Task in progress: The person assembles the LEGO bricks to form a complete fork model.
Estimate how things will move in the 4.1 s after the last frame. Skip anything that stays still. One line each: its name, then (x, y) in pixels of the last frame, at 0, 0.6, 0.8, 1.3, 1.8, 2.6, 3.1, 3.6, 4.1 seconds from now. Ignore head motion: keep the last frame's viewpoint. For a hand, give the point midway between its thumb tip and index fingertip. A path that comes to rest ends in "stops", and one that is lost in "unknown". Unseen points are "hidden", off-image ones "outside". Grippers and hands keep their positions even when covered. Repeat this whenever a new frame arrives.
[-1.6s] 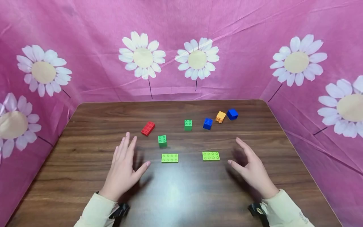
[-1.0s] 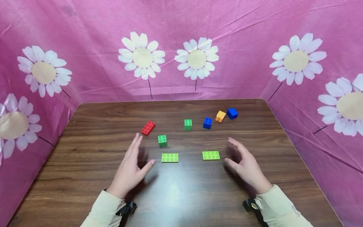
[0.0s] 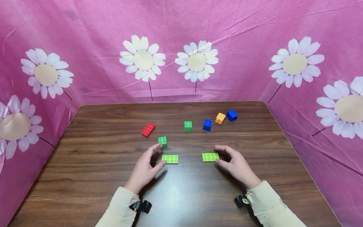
lime green flat 2x4 plate: (210, 157) (210, 157) (210, 157) (210, 157) (211, 157) (211, 155) (207, 156) (202, 158) (197, 160)
left hand: (166, 154) (171, 157) (172, 158) (172, 160) (172, 161) (172, 161) (172, 161) (175, 163) (177, 163)
right hand: (220, 155) (217, 154) (216, 154) (217, 157) (218, 157) (219, 157) (215, 158) (210, 160) (205, 162)

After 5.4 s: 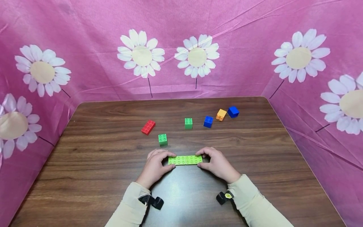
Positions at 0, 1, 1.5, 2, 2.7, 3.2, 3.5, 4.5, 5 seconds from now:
right hand: (200, 162) (200, 159) (205, 153) (208, 148) (214, 142) (217, 137) (219, 134) (221, 127) (224, 123)

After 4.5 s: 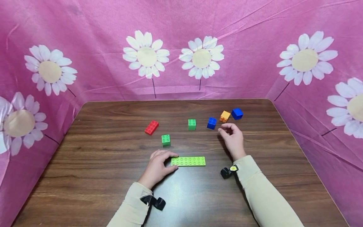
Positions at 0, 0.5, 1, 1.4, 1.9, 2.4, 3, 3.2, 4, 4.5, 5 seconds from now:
orange 2x2 brick: (225, 116) (225, 116) (225, 116) (225, 116) (225, 117) (229, 117) (227, 118) (227, 119) (221, 126) (217, 131) (212, 137)
right hand: (225, 128) (228, 124) (232, 118) (232, 115) (232, 116) (235, 117) (235, 118) (234, 118) (230, 126) (226, 131) (221, 137)

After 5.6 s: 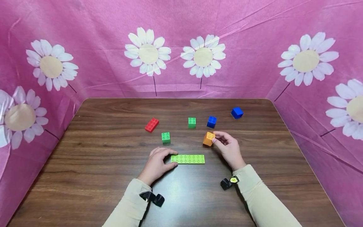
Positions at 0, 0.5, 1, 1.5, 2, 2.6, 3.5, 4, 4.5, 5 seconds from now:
orange 2x2 brick: (209, 139) (202, 143) (193, 151) (190, 155) stops
right hand: (217, 138) (210, 142) (200, 150) (195, 154) (193, 156) (193, 156) (192, 156) (193, 156) (196, 152) (206, 144)

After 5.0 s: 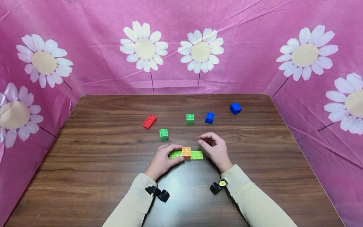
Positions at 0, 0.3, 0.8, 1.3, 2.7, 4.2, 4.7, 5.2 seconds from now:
blue 2x2 brick: (210, 118) (210, 118) (210, 118) (210, 118) (210, 118) (203, 138) (201, 145) (201, 150)
right hand: (204, 140) (208, 136) (212, 130) (215, 124) (215, 117) (210, 139) (209, 145) (207, 151)

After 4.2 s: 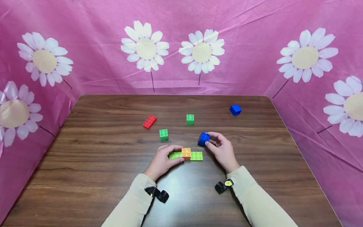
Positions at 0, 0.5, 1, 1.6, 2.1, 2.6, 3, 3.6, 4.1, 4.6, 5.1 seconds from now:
blue 2x2 brick: (204, 139) (202, 146) (201, 151) (200, 152) (199, 153) (200, 154) (204, 151) stops
left hand: (187, 155) (187, 155) (187, 155) (186, 155) (186, 155) (186, 155) (187, 155) (174, 145) (165, 137) stops
right hand: (210, 140) (209, 146) (207, 152) (205, 155) (204, 156) (204, 156) (209, 154) stops

